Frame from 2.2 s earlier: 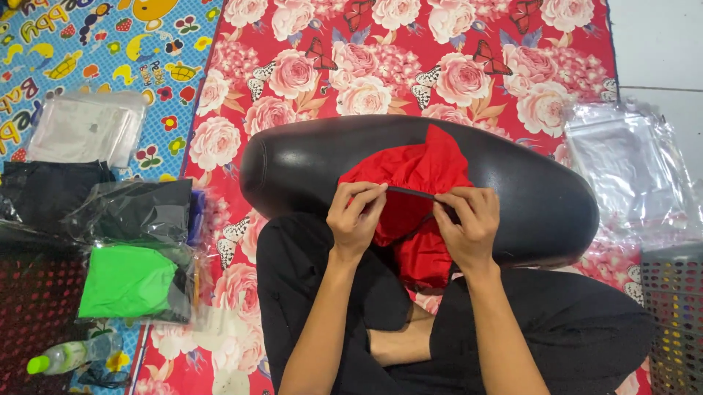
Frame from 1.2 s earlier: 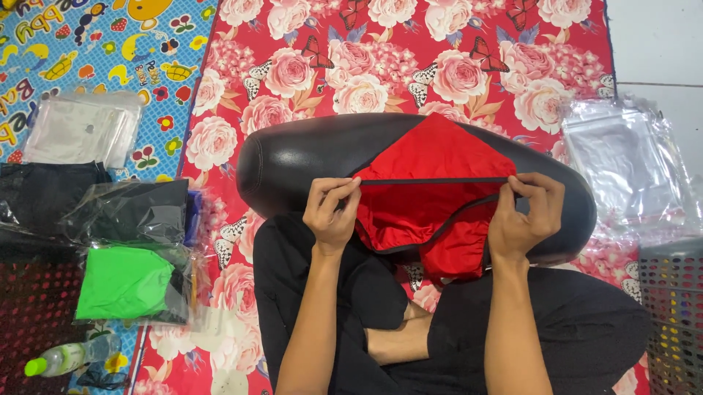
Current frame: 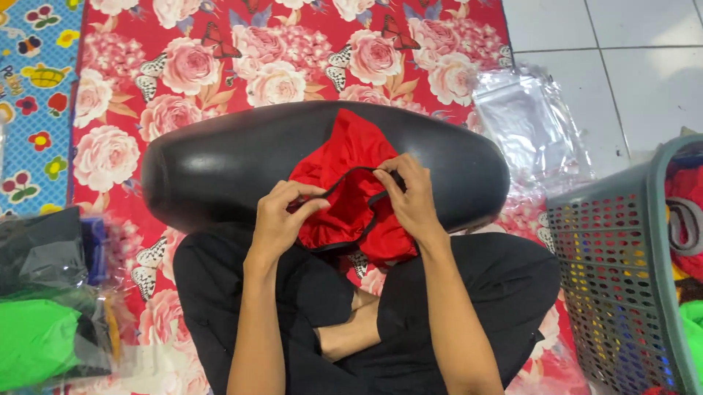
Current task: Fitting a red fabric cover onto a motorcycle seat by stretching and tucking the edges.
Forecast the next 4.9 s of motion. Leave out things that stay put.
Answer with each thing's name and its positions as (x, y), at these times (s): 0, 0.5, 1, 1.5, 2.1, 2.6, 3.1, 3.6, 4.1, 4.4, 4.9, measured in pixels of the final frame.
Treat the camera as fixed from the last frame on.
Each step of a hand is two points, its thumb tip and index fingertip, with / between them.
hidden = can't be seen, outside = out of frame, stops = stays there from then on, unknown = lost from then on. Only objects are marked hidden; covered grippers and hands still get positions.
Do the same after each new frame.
red fabric seat cover with black trim: (351, 184) (342, 187) (341, 185) (341, 179) (338, 173) (340, 176) (340, 178) (338, 171) (334, 173) (334, 173) (339, 171)
left hand: (325, 197)/(323, 192) (283, 181)/(287, 179) (279, 180)/(281, 180) (274, 178)/(279, 177) (251, 185)/(251, 182) (302, 189)/(302, 180) (306, 178)/(304, 177) (342, 199)/(351, 185) (338, 190)/(338, 194) (337, 191)/(339, 191) (333, 197)/(341, 182)
right hand: (377, 169)/(377, 173) (367, 186)/(363, 170) (377, 207)/(370, 191) (398, 169)/(392, 162) (414, 158)/(409, 152) (384, 178)/(375, 164) (398, 158)/(367, 184) (370, 176)/(362, 198) (360, 193)/(357, 182) (360, 194)/(356, 198) (364, 200)/(360, 205)

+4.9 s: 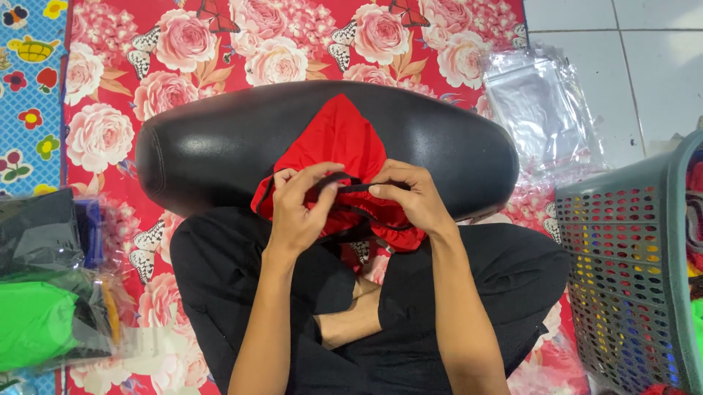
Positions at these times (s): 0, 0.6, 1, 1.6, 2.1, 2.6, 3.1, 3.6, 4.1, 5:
red fabric seat cover with black trim: (343, 157) (339, 157) (337, 161) (340, 161) (338, 162) (328, 169) (326, 165) stops
left hand: (336, 184)/(344, 169) (350, 192)/(347, 168) (335, 177)/(341, 174) (304, 169)/(309, 167) (287, 166)/(291, 164) (298, 168)/(301, 181) (332, 189)/(328, 181) (330, 181)/(311, 168) (311, 168)/(317, 173) (312, 173)/(314, 167)
right hand: (368, 187)/(364, 193) (366, 193)/(359, 190) (379, 173)/(377, 174) (402, 157)/(401, 166) (437, 146)/(432, 155) (382, 172)/(380, 176) (379, 165)/(378, 162) (385, 167)/(382, 172) (374, 168)/(373, 177) (379, 160)/(375, 155)

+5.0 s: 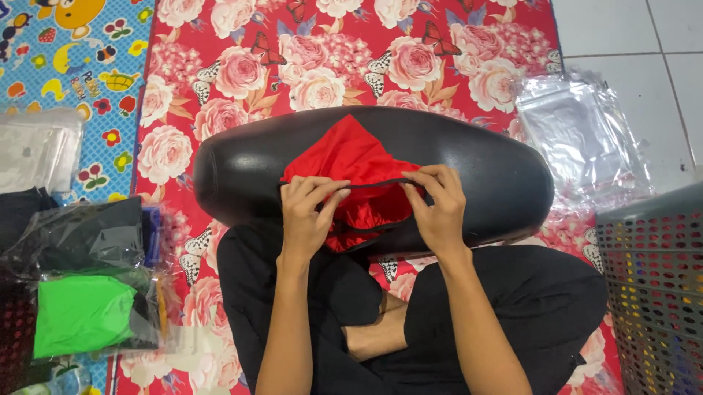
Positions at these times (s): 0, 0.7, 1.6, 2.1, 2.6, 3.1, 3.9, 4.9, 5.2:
red fabric seat cover with black trim: (357, 178) (350, 181) (347, 174) (364, 173) (364, 178) (351, 182) (351, 178) (368, 175) (372, 175)
left hand: (346, 189)/(347, 183) (343, 193)/(345, 197) (355, 188)/(359, 192) (343, 185)/(345, 190) (311, 175)/(310, 182) (351, 202)/(350, 196) (357, 197)/(359, 189) (338, 185)/(344, 188) (324, 180)/(329, 184)
right hand: (407, 179)/(404, 174) (404, 187)/(401, 200) (404, 188)/(401, 191) (443, 173)/(442, 176) (470, 162)/(468, 164) (398, 196)/(401, 191) (406, 187)/(408, 180) (432, 172)/(430, 180) (446, 164)/(445, 170)

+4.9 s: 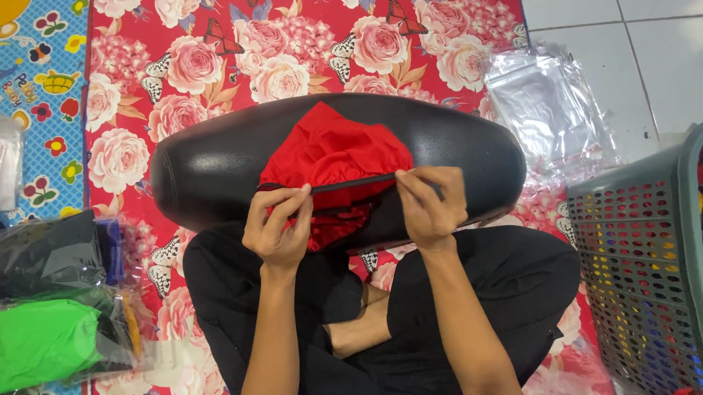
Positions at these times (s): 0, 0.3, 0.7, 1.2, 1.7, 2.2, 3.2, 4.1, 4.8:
red fabric seat cover with black trim: (333, 170) (337, 170) (338, 169) (331, 172) (330, 171) (333, 167) (350, 164) (349, 170) (352, 165)
left hand: (302, 183)/(309, 186) (287, 179)/(291, 183) (297, 179)/(298, 180) (302, 181)/(307, 186) (311, 180)/(314, 178) (323, 193)/(320, 178) (277, 179)/(281, 184) (293, 179)/(298, 190) (327, 192)/(327, 185)
right hand: (400, 162)/(398, 171) (413, 152)/(412, 159) (406, 157)/(408, 157) (382, 170)/(377, 177) (386, 166)/(384, 167) (383, 177)/(384, 180) (421, 149)/(417, 154) (394, 166)/(393, 170) (378, 172)/(377, 166)

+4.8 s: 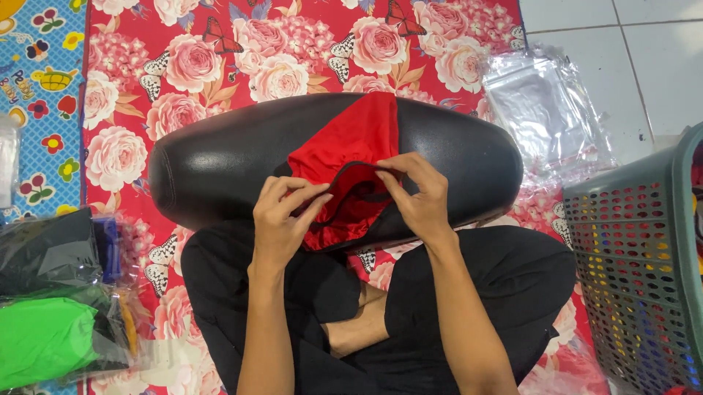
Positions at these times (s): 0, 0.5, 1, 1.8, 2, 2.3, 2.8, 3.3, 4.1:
red fabric seat cover with black trim: (351, 165) (345, 164) (334, 168) (363, 175) (360, 176) (354, 179) (370, 181) (364, 190) (355, 205)
left hand: (326, 191)/(326, 184) (328, 185)/(329, 182) (288, 178)/(286, 176) (290, 185)/(289, 186) (280, 182)/(280, 181) (271, 182)/(269, 180) (314, 184)/(318, 182) (313, 196)/(317, 198) (287, 182)/(280, 207)
right hand: (377, 172)/(376, 166) (363, 183)/(358, 183) (357, 199)/(354, 184) (404, 174)/(402, 176) (410, 163)/(401, 167) (426, 154)/(420, 155) (377, 175)/(375, 167) (382, 180)/(384, 209) (396, 159)/(401, 188)

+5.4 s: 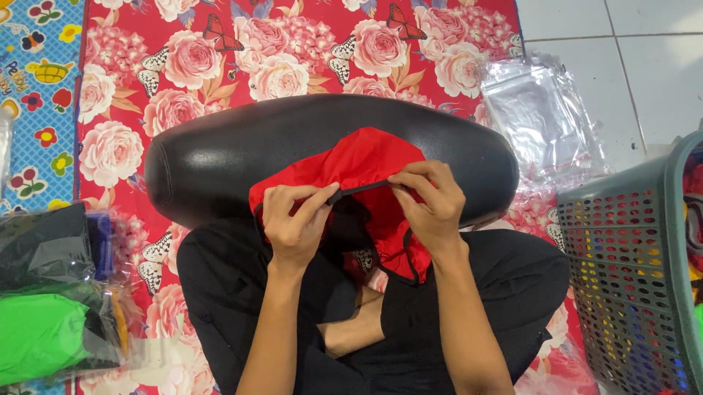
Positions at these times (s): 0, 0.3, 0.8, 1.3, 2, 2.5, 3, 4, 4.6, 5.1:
red fabric seat cover with black trim: (357, 184) (359, 181) (362, 181) (361, 182) (361, 188) (360, 182) (347, 177) (342, 176) (353, 179) (344, 179)
left hand: (323, 185)/(333, 185) (313, 185)/(326, 180) (318, 183)/(322, 186) (322, 186)/(322, 183) (299, 184)/(304, 194) (312, 185)/(319, 180) (338, 199)/(350, 192) (310, 184)/(314, 184) (286, 179)/(290, 177) (312, 186)/(314, 188)
right hand: (393, 176)/(390, 179) (407, 168)/(407, 172) (418, 162)/(418, 169) (404, 170)/(405, 170) (409, 167)/(404, 179) (389, 176)/(387, 172) (362, 196)/(353, 200) (401, 171)/(396, 173) (439, 157)/(434, 156) (390, 176)/(387, 176)

